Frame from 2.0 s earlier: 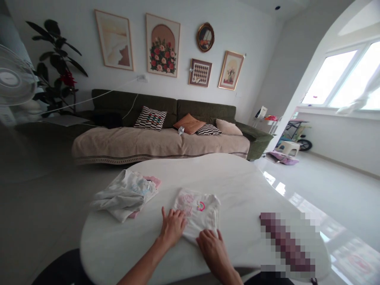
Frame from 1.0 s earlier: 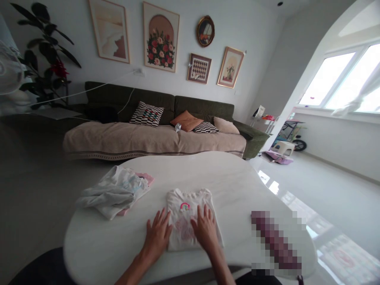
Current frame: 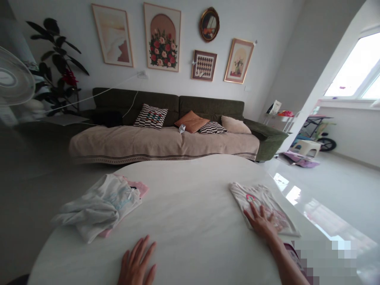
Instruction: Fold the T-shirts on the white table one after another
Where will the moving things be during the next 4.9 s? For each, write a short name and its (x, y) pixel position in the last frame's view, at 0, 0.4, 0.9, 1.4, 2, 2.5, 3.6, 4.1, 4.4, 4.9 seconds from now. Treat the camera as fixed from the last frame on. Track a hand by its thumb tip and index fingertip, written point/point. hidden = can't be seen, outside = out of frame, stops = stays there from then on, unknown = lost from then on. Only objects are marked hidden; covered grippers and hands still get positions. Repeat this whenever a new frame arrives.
white T-shirt with pink print: (237, 209) (247, 208) (260, 208) stops
light grey T-shirt with blue print: (101, 203) (101, 203) (101, 203) (110, 194) (181, 233) (179, 258) outside outside (203, 180) (190, 253)
left hand: (149, 264)/(155, 244) (148, 266)/(154, 245) (133, 239)/(140, 224) (139, 207)/(139, 197) (155, 253)/(159, 230) (152, 258)/(159, 246) outside (80, 222)/(94, 208) (107, 131)/(116, 126) outside

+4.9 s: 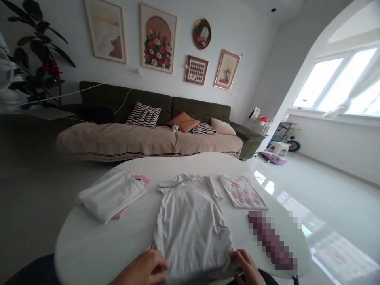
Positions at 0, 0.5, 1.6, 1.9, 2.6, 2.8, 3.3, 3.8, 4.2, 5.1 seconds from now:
light grey T-shirt with blue print: (191, 226) (187, 222) (188, 211) (188, 212) (183, 210) (185, 209) (189, 207) (185, 210) (187, 218) (188, 217)
left hand: (167, 267)/(170, 266) (175, 215)/(174, 203) (180, 190)/(177, 181) unknown
right hand: (239, 272)/(230, 256) (223, 243)/(218, 240) (217, 192)/(219, 191) (214, 188)/(217, 188) (201, 191)/(207, 184) unknown

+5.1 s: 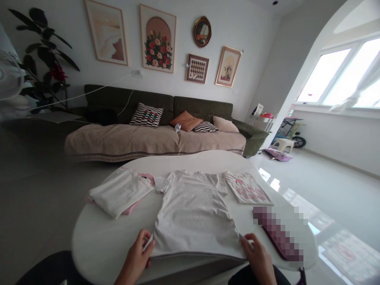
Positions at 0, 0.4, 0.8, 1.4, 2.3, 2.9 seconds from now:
light grey T-shirt with blue print: (194, 212) (193, 216) (193, 212) (189, 202) (192, 203) (195, 213)
left hand: (154, 240)/(151, 241) (159, 227)/(159, 221) (166, 190)/(163, 185) (181, 180)/(182, 177) (182, 177)/(181, 171) (175, 277)/(181, 240)
right hand: (244, 237)/(245, 239) (182, 234)/(187, 217) (187, 245)/(188, 225) (205, 178)/(203, 174) (205, 206)/(210, 197) (212, 212)/(217, 201)

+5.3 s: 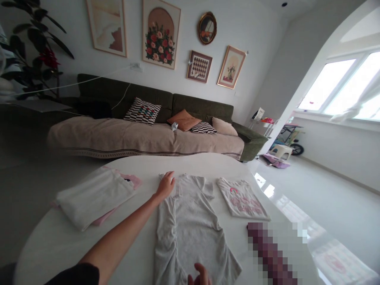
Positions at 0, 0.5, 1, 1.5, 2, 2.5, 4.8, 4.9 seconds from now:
light grey T-shirt with blue print: (191, 226) (190, 222) (188, 221) (187, 228) (184, 225) hidden hidden (173, 231)
left hand: (177, 179)/(176, 174) (164, 174)/(163, 172) (167, 178)/(165, 172) (175, 201)/(175, 190) (163, 231)/(166, 214) (162, 232)/(167, 214) (161, 233)/(166, 217) (161, 233)/(166, 217)

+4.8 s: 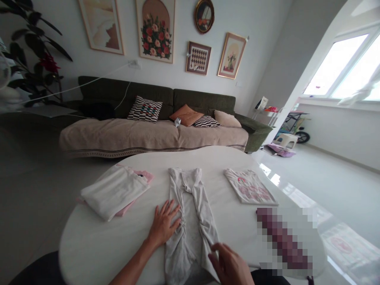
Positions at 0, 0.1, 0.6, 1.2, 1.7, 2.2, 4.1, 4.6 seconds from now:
light grey T-shirt with blue print: hidden (189, 218) (189, 208) (188, 209) (187, 208) (189, 209) (188, 242) (188, 222)
left hand: (178, 220)/(181, 206) (178, 221)/(181, 206) (178, 221)/(181, 205) (178, 221)/(181, 205) (179, 221)/(181, 205) (180, 220)/(181, 204) outside/(163, 283) (175, 193)/(174, 194)

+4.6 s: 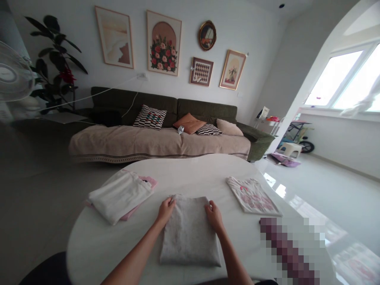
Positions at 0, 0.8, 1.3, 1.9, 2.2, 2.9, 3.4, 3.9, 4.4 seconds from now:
light grey T-shirt with blue print: (190, 230) (188, 228) (191, 226) (193, 220) (199, 219) (195, 228) (194, 229) (195, 228) (194, 236)
left hand: (178, 199)/(177, 201) (187, 214)/(185, 201) (177, 193)/(175, 193) (183, 212)/(188, 208) (185, 206)/(188, 205) (191, 236)/(189, 217) (189, 211)/(187, 198) (176, 231)/(175, 218) (178, 239)/(175, 230)
right hand: (204, 204)/(205, 204) (194, 211)/(198, 200) (203, 196)/(205, 195) (207, 238)/(202, 225) (178, 244)/(177, 238) (201, 227)/(204, 214) (203, 209)/(209, 200) (214, 248)/(218, 233) (220, 233)/(219, 233)

